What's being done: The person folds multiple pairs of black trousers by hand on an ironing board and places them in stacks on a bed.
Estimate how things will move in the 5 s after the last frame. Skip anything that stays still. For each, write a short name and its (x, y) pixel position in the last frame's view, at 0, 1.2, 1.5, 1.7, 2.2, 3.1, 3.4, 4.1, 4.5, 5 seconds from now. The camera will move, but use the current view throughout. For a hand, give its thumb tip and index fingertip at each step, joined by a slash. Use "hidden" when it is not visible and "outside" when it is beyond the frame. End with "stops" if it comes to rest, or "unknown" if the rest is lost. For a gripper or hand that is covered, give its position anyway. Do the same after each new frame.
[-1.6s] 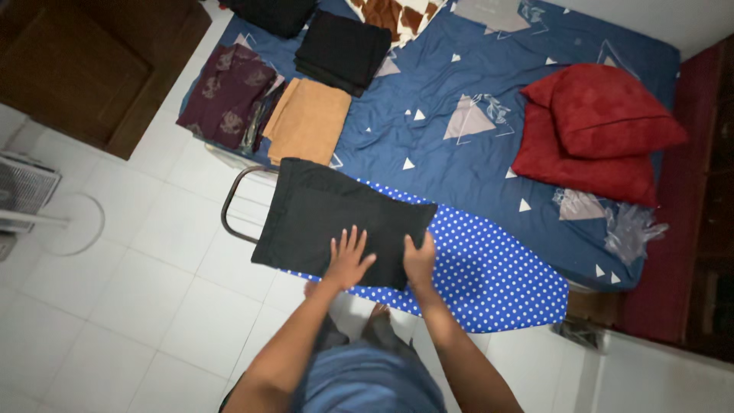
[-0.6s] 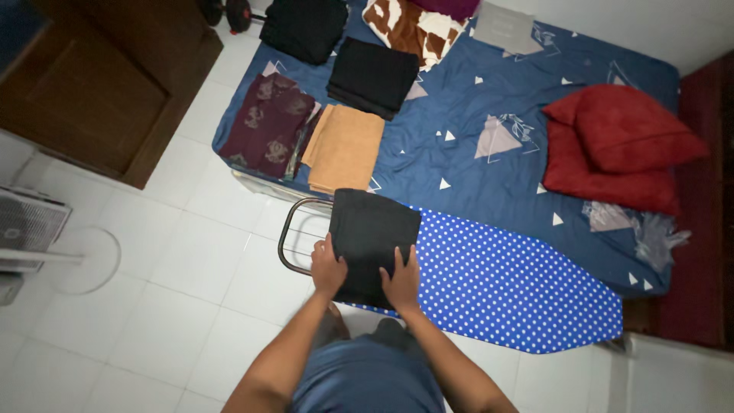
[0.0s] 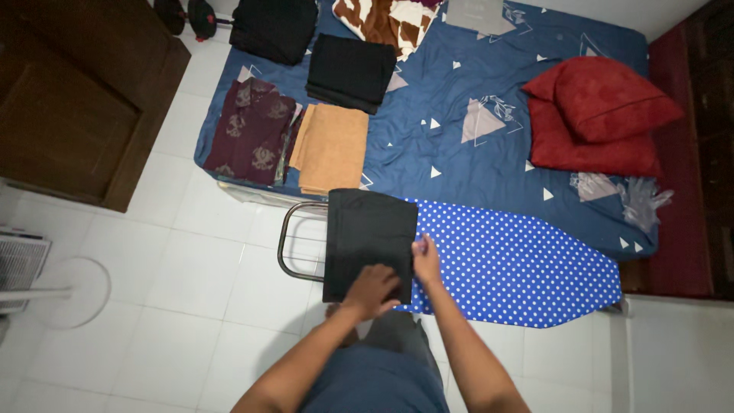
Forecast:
black trousers: (369, 243) (379, 259) (380, 257) (381, 256) (393, 263) (368, 264) (322, 254) (244, 206) (231, 141) (242, 74)
left hand: (396, 305)/(396, 282) (436, 327)/(434, 326) (441, 323)/(439, 321) (446, 324)/(446, 320) (386, 284)/(353, 287) (314, 285)/(317, 262) (240, 269)/(250, 253) (141, 181)/(152, 174) (125, 93)/(142, 88) outside
right hand: (411, 242)/(423, 232) (424, 225)/(420, 224) (426, 217)/(421, 220) (428, 215)/(424, 222) (427, 273)/(426, 260) (383, 256)/(371, 260) (317, 239)/(307, 243) (222, 179)/(221, 180) (202, 104)/(213, 104) (206, 18)/(216, 21)

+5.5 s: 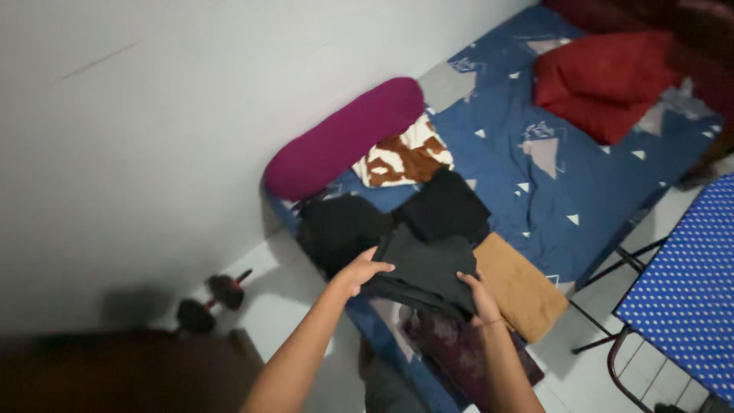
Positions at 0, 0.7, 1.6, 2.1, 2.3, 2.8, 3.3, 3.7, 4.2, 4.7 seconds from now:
black trousers: (424, 271) (432, 211) stops
black trousers: (341, 229) (341, 229) (341, 229) (337, 228) (371, 253) (456, 410) outside outside outside outside
left hand: (393, 268)/(393, 250) (383, 211)/(374, 189) (310, 253)/(306, 228) (322, 223)/(309, 194) (362, 229)/(357, 204) outside outside outside outside outside
right hand: (460, 274)/(460, 266) (441, 248)/(441, 251) (335, 231)/(349, 243) (350, 238)/(352, 234) (388, 246)/(390, 236) outside outside outside outside outside

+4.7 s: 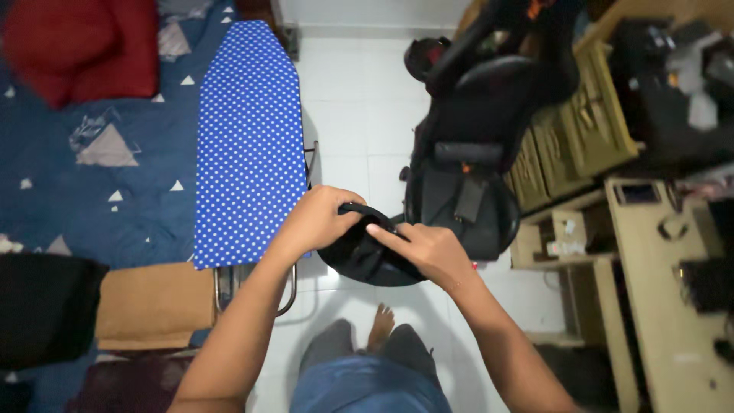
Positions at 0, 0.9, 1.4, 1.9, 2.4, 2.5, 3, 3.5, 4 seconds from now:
black trousers: (369, 252) (346, 91) outside outside outside outside (250, 109) (260, 137) (258, 136)
left hand: (358, 214)/(365, 207) (309, 123)/(314, 106) outside outside outside (84, 77)/(82, 54) (254, 204)/(270, 221) (275, 223)/(257, 243) (259, 248)/(242, 276)
right hand: (405, 246)/(375, 226) (371, 23)/(356, 19) outside outside outside (247, 32)/(246, 22) (281, 190)/(271, 199) (255, 105)/(259, 96) (273, 17)/(280, 38)

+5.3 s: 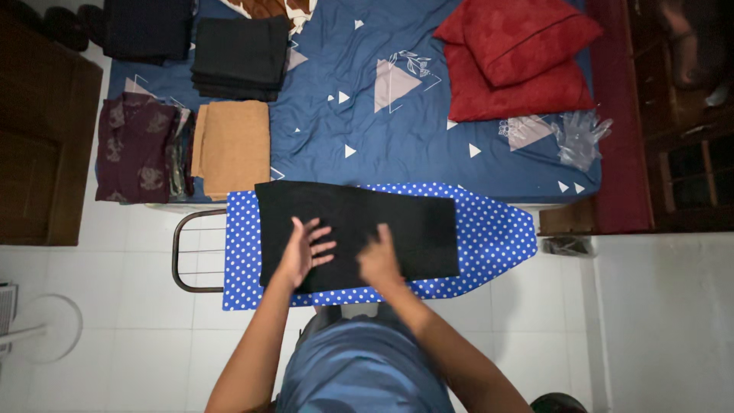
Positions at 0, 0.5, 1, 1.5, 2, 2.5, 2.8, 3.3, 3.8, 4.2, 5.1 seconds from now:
black trousers: (356, 235) (340, 235) (345, 241) (316, 242) (306, 235) (309, 237) (310, 248) (309, 292) (242, 303) (159, 300) (75, 162)
left hand: (296, 221)/(317, 222) (292, 239)/(273, 216) (315, 262)/(308, 237) (298, 254)/(296, 236) (268, 255)/(256, 231) (267, 252)/(258, 249) (271, 270)/(272, 262) (258, 322)/(269, 311) (134, 359)/(160, 343) (17, 355)/(49, 336) outside
right hand: (369, 261)/(366, 254) (381, 257)/(397, 244) (416, 248)/(429, 245) (351, 239)/(360, 232) (282, 261)/(291, 249) (315, 248)/(329, 239) (318, 263)/(321, 250) (328, 299)/(319, 294) (228, 307)/(220, 305) (114, 303)/(121, 298) (32, 141)/(59, 122)

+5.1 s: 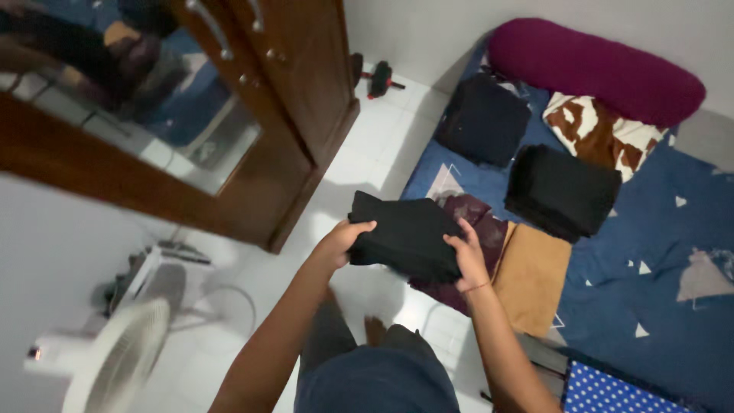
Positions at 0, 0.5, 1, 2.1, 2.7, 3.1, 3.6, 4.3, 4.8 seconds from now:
black trousers: (404, 235) (411, 177) (455, 139) (534, 140) stops
dark navy trousers: (484, 119) (484, 119) (484, 119) (484, 119) (484, 119) (484, 119) (458, 46) (462, 23) outside
left hand: (374, 222)/(379, 219) (385, 132)/(387, 138) (451, 61)/(444, 70) (498, 85)/(508, 71) (420, 71)/(427, 62) (402, 58)/(406, 55) (396, 51)/(399, 51) (425, 38)/(420, 43) (465, 0)/outside
right hand: (447, 237)/(456, 218) (442, 168)/(449, 159) (477, 123)/(485, 122) (496, 133)/(504, 144) (446, 87)/(447, 107) (443, 70)/(444, 97) (438, 76)/(441, 90) (454, 53)/(460, 59) outside/(504, 4)

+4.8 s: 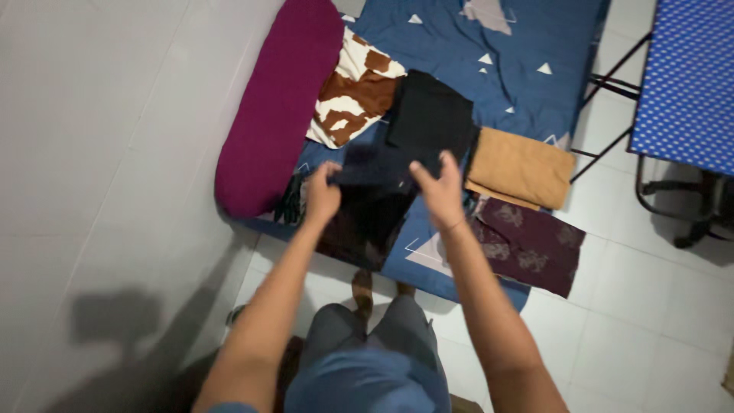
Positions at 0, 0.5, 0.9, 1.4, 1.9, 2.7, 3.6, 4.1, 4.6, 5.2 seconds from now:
dark navy trousers: (376, 178) (487, 160) (587, 244) outside outside outside outside outside outside outside
left hand: (332, 185)/(338, 168) (407, 137)/(427, 109) (508, 209)/(590, 151) outside outside outside outside outside outside (703, 140)/(687, 156)
right hand: (415, 165)/(423, 155) (577, 153)/(624, 131) (692, 229)/(714, 217) outside outside outside outside outside outside outside

